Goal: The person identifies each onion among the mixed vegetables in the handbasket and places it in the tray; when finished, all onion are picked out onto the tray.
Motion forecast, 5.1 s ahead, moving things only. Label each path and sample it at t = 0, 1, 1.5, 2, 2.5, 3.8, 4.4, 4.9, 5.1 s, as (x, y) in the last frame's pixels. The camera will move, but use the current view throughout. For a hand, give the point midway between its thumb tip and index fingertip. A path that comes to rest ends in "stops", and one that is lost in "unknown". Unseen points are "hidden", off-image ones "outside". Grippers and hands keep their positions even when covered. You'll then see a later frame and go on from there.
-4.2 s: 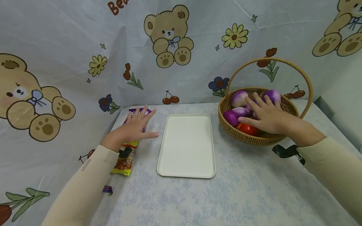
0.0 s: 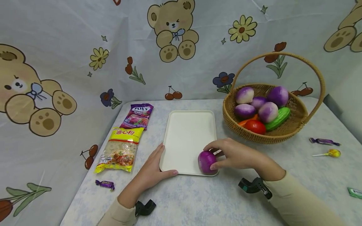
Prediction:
pale purple onion: (268, 112) (268, 112) (268, 112) (268, 112) (268, 112) (269, 113) (267, 112) (252, 109) (237, 114)
right hand: (210, 161) (212, 156) (220, 141) (253, 97) (271, 98) (266, 112) (268, 110) (256, 108) (241, 114)

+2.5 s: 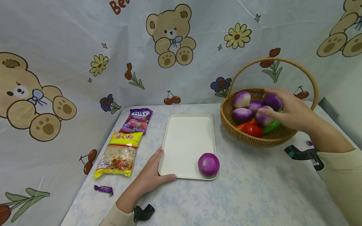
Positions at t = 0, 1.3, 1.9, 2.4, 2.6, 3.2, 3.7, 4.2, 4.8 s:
pale purple onion: (264, 116) (264, 116) (263, 115) (247, 112) (233, 117) (205, 141) (205, 142) stops
right hand: (266, 101) (262, 115) (264, 113) (251, 111) (237, 117) (207, 141) (208, 142) (210, 141) (210, 140)

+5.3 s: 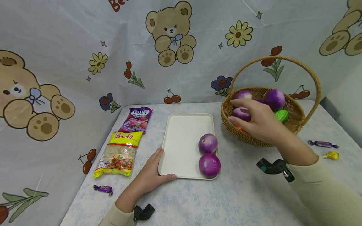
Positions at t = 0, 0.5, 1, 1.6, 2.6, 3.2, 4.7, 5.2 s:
dark purple onion: (275, 100) (275, 100) (275, 100) (273, 98) (274, 96) (250, 95) (204, 128) (206, 128)
right hand: (233, 111) (267, 80) (271, 81) (270, 92) (274, 88) (249, 89) (205, 120) (207, 120)

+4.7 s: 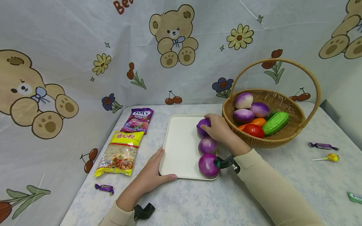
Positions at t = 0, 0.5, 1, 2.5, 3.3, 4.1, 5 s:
right hand: (206, 121) (208, 121) (208, 120) (242, 86) (245, 87) (243, 98) (240, 93)

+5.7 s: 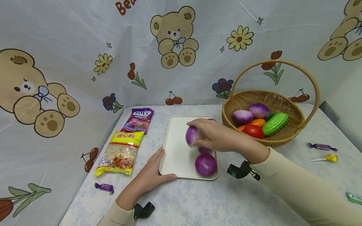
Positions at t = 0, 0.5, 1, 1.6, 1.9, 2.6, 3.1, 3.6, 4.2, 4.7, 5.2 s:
white and purple onion: (195, 136) (185, 160) (172, 161) (177, 162) stops
right hand: (192, 135) (181, 159) (177, 161) (180, 157) (183, 148) (207, 119) (236, 107) (239, 107) (241, 107) (240, 114) (241, 115)

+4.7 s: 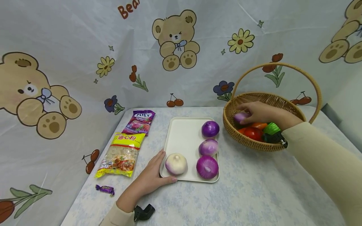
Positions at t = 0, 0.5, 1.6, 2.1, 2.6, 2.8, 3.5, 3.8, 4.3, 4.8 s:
oval light purple onion: (242, 117) (243, 117) (216, 112) (190, 129) (185, 139) (185, 143) (186, 148) stops
right hand: (241, 116) (242, 117) (219, 110) (191, 127) (185, 138) (184, 141) (185, 142) (186, 140) (190, 131) (211, 110)

